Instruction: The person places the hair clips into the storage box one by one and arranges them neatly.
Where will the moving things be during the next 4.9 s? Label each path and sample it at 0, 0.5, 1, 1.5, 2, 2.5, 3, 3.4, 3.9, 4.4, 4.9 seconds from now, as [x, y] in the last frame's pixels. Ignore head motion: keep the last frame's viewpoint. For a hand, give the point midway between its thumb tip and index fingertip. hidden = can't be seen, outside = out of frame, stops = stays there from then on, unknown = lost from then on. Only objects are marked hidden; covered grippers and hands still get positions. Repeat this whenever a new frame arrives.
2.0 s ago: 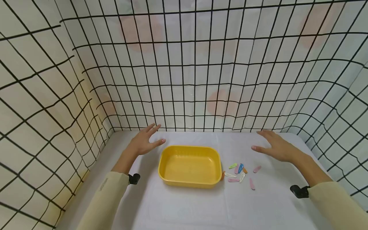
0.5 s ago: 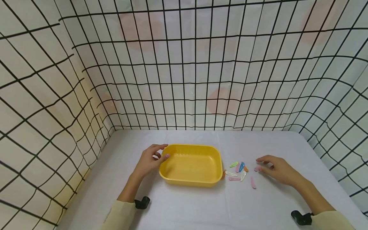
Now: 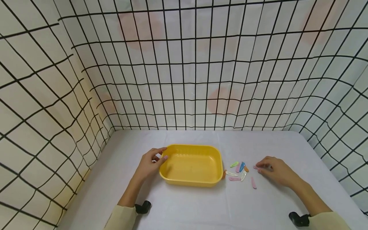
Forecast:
pink hair clip: [256, 167] [256, 168] [256, 168] [254, 165] [246, 156] [229, 153] [216, 149] [203, 151] [190, 154] [181, 156] [176, 159]
right hand: [258, 168] [259, 169] [259, 169] [257, 165] [249, 157] [233, 154] [220, 149] [206, 151] [193, 154] [185, 156] [179, 159]

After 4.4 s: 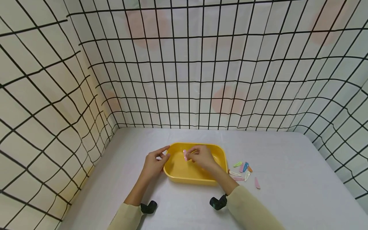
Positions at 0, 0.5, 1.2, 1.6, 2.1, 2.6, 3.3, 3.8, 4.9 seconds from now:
pink hair clip: [185, 155] [180, 158] [175, 163] stops
right hand: [189, 155] [183, 158] [178, 162] [177, 164] [179, 164] [192, 156] [216, 149] [237, 151] [258, 168]

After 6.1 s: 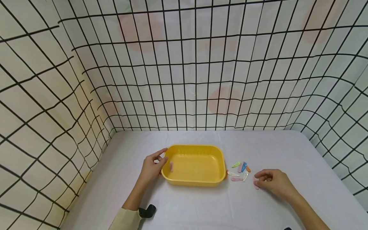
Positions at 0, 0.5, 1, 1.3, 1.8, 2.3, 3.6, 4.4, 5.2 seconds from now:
pink hair clip: [256, 183] [255, 182] [256, 177] [254, 174] [252, 166] [248, 160] [220, 150] [199, 152] [187, 156]
right hand: [256, 180] [257, 180] [258, 175] [256, 171] [254, 164] [250, 158] [223, 147] [202, 150] [190, 154]

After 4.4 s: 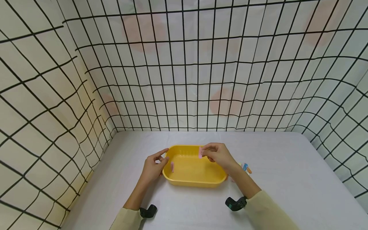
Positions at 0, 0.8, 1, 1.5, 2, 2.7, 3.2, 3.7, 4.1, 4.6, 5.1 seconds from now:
pink hair clip: [201, 153] [188, 157] [186, 157] [182, 158] [177, 163] [175, 167] stops
right hand: [203, 150] [191, 155] [189, 156] [184, 157] [180, 160] [179, 165] [178, 166] [179, 165] [182, 161] [191, 158] [201, 154]

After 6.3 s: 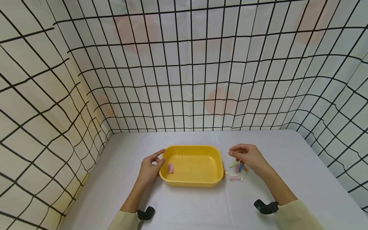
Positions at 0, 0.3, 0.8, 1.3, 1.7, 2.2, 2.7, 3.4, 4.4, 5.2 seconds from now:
orange hair clip: [246, 169] [246, 169] [246, 169] [245, 168] [245, 168] [246, 166] [246, 164] [248, 164] [243, 157] [231, 150]
right hand: [232, 151] [240, 155] [246, 161] [248, 164] [248, 165] [248, 165] [249, 165] [250, 162] [246, 155] [234, 148]

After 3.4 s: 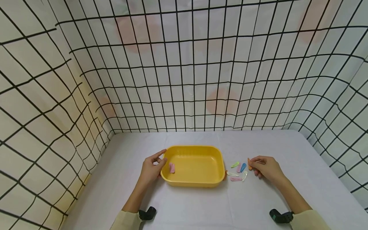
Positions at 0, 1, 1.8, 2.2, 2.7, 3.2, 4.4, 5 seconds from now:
orange hair clip: [250, 164] [245, 158] [232, 150] [223, 149] [206, 151] [196, 153] [180, 160] [178, 165]
right hand: [252, 163] [248, 156] [235, 148] [226, 148] [209, 151] [199, 152] [183, 157] [181, 163]

